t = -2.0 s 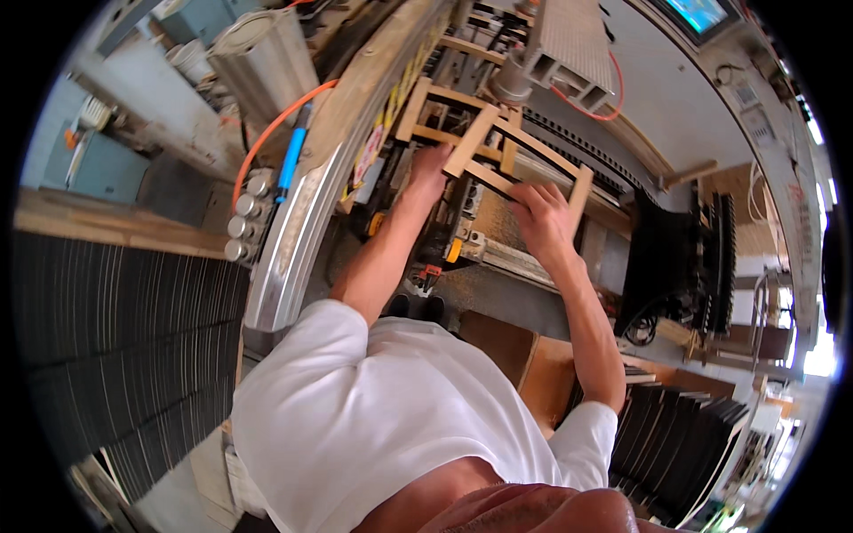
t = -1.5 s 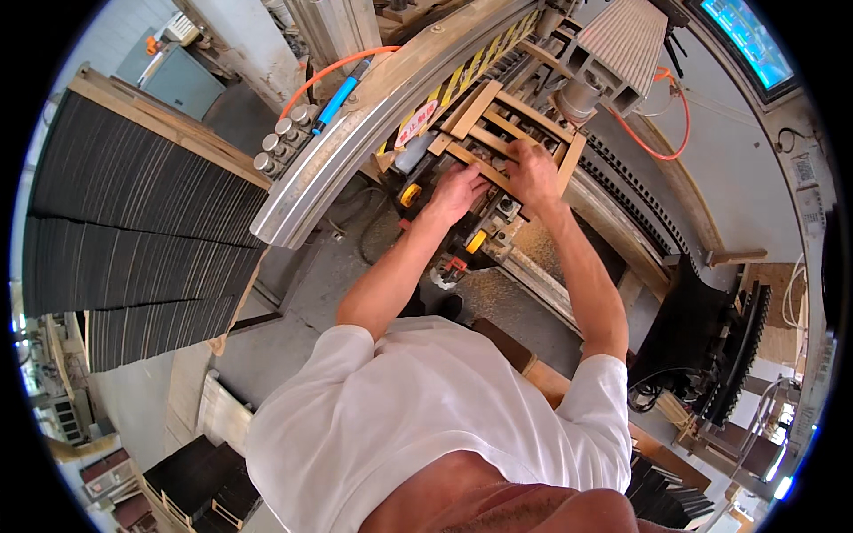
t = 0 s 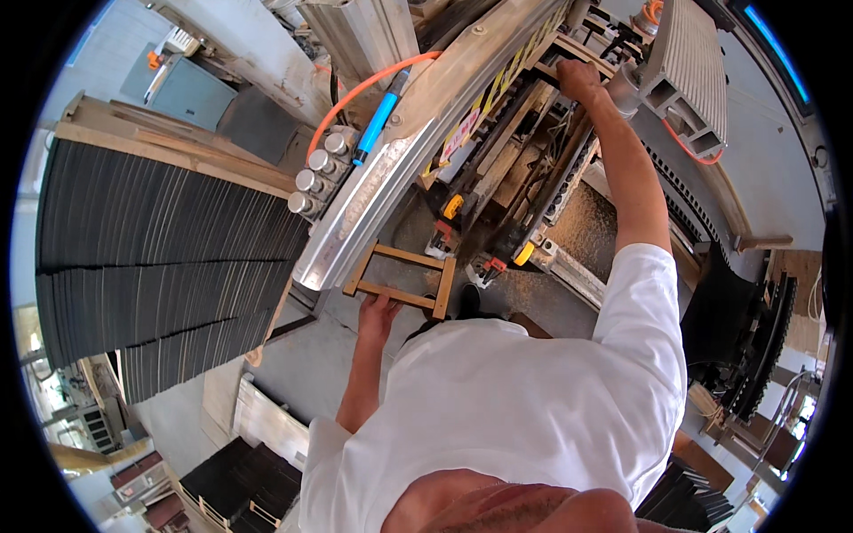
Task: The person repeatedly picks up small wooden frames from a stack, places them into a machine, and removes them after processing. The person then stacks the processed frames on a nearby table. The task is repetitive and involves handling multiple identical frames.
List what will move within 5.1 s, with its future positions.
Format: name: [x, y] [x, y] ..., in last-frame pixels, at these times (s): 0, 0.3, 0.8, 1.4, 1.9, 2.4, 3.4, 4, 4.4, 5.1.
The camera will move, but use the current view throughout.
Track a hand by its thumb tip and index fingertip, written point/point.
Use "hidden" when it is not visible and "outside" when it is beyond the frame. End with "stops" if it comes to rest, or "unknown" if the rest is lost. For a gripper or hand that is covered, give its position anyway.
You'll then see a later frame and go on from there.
small wooden frame with black edges: [400, 277] [404, 281] [382, 293] [178, 402] [116, 325] [110, 367] hidden hidden hidden hidden
small wooden frame with black edges: [570, 63] [570, 59] [571, 61] [571, 59] [576, 75] [576, 75] [576, 75] [576, 75] [567, 82] [540, 164]
small wooden frame with black edges: hidden hidden hidden hidden hidden hidden outside [693, 431] [670, 304] [550, 147]
left hand: [384, 291]/[388, 284] [394, 295]/[396, 289] [372, 302]/[369, 294] [163, 443]/[158, 424] [103, 352]/[114, 349] [89, 418]/[82, 401] [499, 239]/[503, 232] [554, 82]/[551, 95] [547, 84]/[538, 90] [519, 174]/[522, 171]
right hand: [567, 79]/[565, 76] [564, 78]/[564, 78] [557, 73]/[559, 68] [547, 53]/[551, 50] [401, 268]/[400, 264] [437, 307]/[442, 297] outside [647, 482]/[658, 481] [650, 354]/[660, 349] [551, 193]/[554, 182]

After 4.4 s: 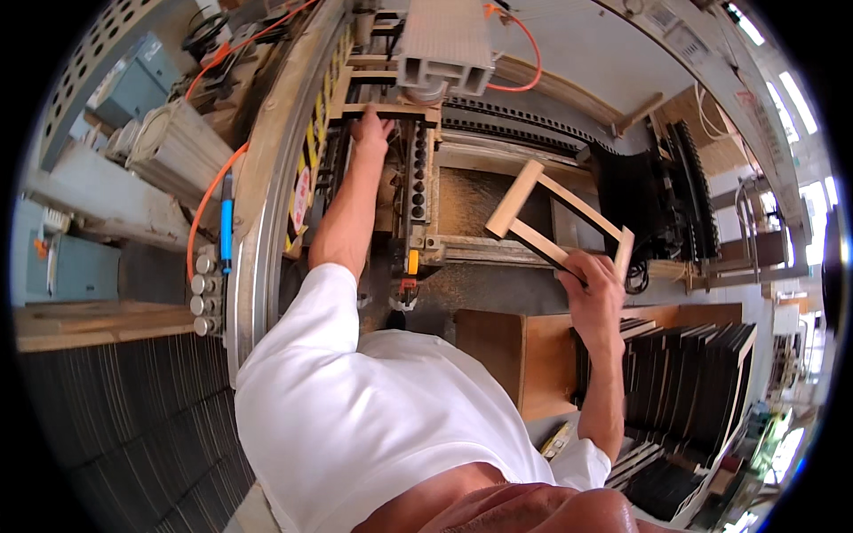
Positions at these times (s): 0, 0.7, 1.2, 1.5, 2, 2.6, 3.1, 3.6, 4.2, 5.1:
small wooden frame with black edges: [384, 96] [383, 180] [372, 301] [346, 333] [331, 345] [339, 327] [337, 337] [321, 363] [241, 497] outside
small wooden frame with black edges: [560, 224] [389, 159] [381, 131] [387, 122] [386, 81] [382, 75] [385, 77] [386, 78] [379, 88] [388, 87]
left hand: [370, 107]/[366, 115] [377, 198]/[379, 194] [355, 324]/[355, 307] [334, 354]/[336, 341] [320, 365]/[325, 358] [333, 347]/[337, 343] [338, 354]/[338, 349] [318, 377]/[312, 371] outside/[241, 530] unknown
right hand: [570, 274]/[574, 264] [411, 199]/[407, 188] [396, 161]/[388, 152] [395, 149]/[388, 141] [393, 106]/[389, 99] [389, 93]/[385, 94] [391, 95]/[385, 91] [393, 94]/[388, 89] [342, 107]/[340, 99] [333, 423]/[325, 414]

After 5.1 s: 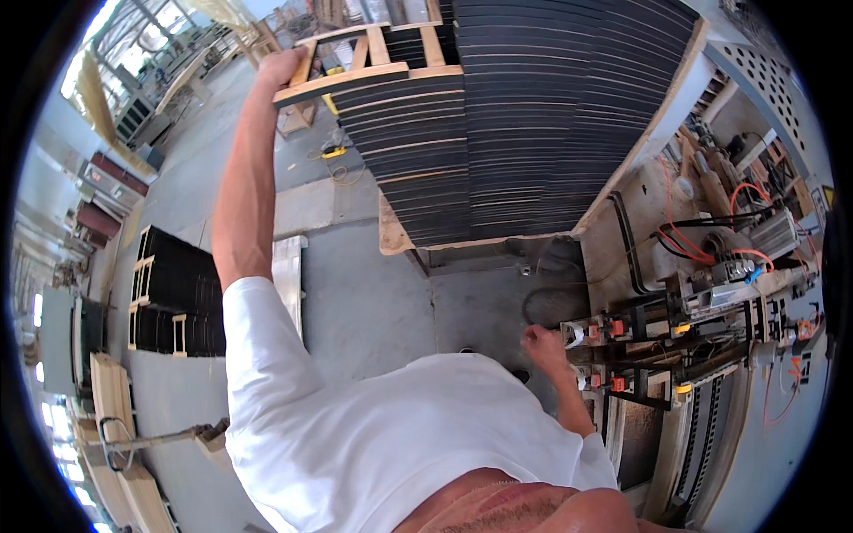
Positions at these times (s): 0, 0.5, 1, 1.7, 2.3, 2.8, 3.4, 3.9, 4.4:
small wooden frame with black edges: [340, 61] [359, 56] hidden hidden hidden hidden hidden hidden hidden
small wooden frame with black edges: [766, 320] [766, 320] [766, 320] [766, 320] [745, 338] [734, 347] [694, 366] [642, 337] [644, 344]
small wooden frame with black edges: hidden hidden hidden hidden [741, 424] [732, 351] [741, 329] [757, 320] [754, 317]
left hand: [307, 49]/[312, 59] [281, 23]/[281, 25] [640, 332]/[639, 335] [742, 323]/[733, 326] [727, 332]/[720, 332] [705, 344]/[708, 344] [641, 352]/[645, 349] [593, 326]/[593, 325] [600, 332]/[599, 333]
right hand: [524, 343]/[530, 333] [571, 378]/[579, 371] unknown

